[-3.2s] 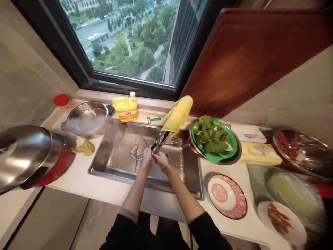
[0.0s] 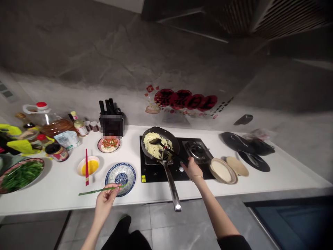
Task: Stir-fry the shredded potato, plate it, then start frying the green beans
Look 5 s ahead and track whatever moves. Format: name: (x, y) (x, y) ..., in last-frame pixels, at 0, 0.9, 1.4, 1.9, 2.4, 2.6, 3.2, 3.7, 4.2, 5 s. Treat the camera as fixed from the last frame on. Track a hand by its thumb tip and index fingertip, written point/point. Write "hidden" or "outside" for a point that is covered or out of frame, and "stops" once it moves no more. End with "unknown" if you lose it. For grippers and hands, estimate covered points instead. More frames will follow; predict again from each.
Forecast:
green onion stalk: (100, 190) (134, 201) (130, 191) (116, 176) (121, 172) (125, 176) stops
black spatula: (168, 149) (176, 138) (188, 152) (175, 147) (176, 152) (183, 155) (185, 153) (186, 148) (165, 141) (171, 138)
left hand: (118, 188)/(116, 187) (144, 188)/(139, 188) (136, 185)/(130, 187) (119, 181)/(116, 177) (119, 175)/(116, 172) (132, 175)/(133, 174) (174, 184)/(177, 190) stops
right hand: (183, 164)/(188, 159) (179, 144)/(177, 140) (201, 153)/(196, 153) (187, 153)/(183, 150) (190, 155)/(186, 153) (198, 156)/(194, 156) (196, 154)/(191, 153) (196, 146)/(193, 147) (175, 144)/(171, 142) (178, 141)/(176, 140)

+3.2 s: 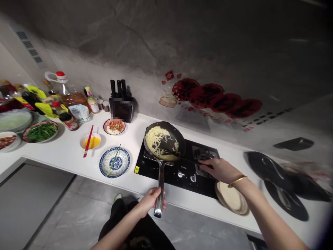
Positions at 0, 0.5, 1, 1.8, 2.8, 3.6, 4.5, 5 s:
black spatula: (185, 158) (187, 154) (167, 139) (176, 137) (194, 156) (184, 153) (171, 138) (181, 154)
right hand: (200, 163)/(195, 161) (203, 156)/(199, 155) (179, 145)/(176, 141) (184, 143)/(182, 141) (211, 157)/(205, 157) (201, 157)/(195, 154) (181, 146)/(178, 143) (199, 158)/(193, 155)

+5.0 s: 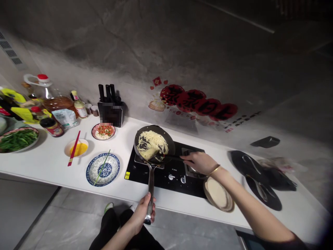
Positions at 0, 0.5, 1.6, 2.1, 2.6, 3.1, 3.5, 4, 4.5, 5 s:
black spatula: (169, 157) (181, 149) (164, 141) (175, 151) (173, 145) (157, 143) (161, 152) (161, 150) (161, 148) (162, 145)
right hand: (185, 159)/(180, 157) (198, 153)/(194, 152) (171, 148)/(170, 145) (192, 154)/(188, 152) (188, 150)/(185, 151) (169, 149)/(166, 146) (176, 159)/(174, 155) unknown

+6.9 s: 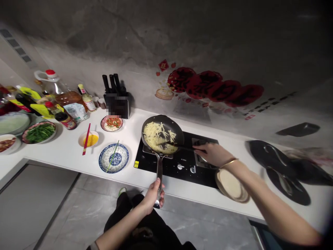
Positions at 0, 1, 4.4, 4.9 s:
blue and white patterned plate: (114, 158) (115, 157) outside outside
black spatula: (178, 146) (170, 137) stops
left hand: (160, 177)/(165, 187) (108, 164)/(110, 163) outside outside

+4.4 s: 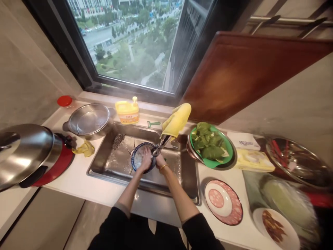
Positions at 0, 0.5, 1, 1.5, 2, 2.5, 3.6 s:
green onion stalk: hidden hidden hidden (183, 176) (205, 185) (196, 214) outside
blue and white patterned plate: (143, 158) (153, 157) (153, 166) (169, 171) (193, 175) (186, 189) outside
left hand: (153, 156)/(154, 151) (150, 162)/(151, 162) (144, 162)/(146, 163) (176, 186)/(179, 185) (176, 166)/(178, 164) (175, 165)/(174, 163) unknown

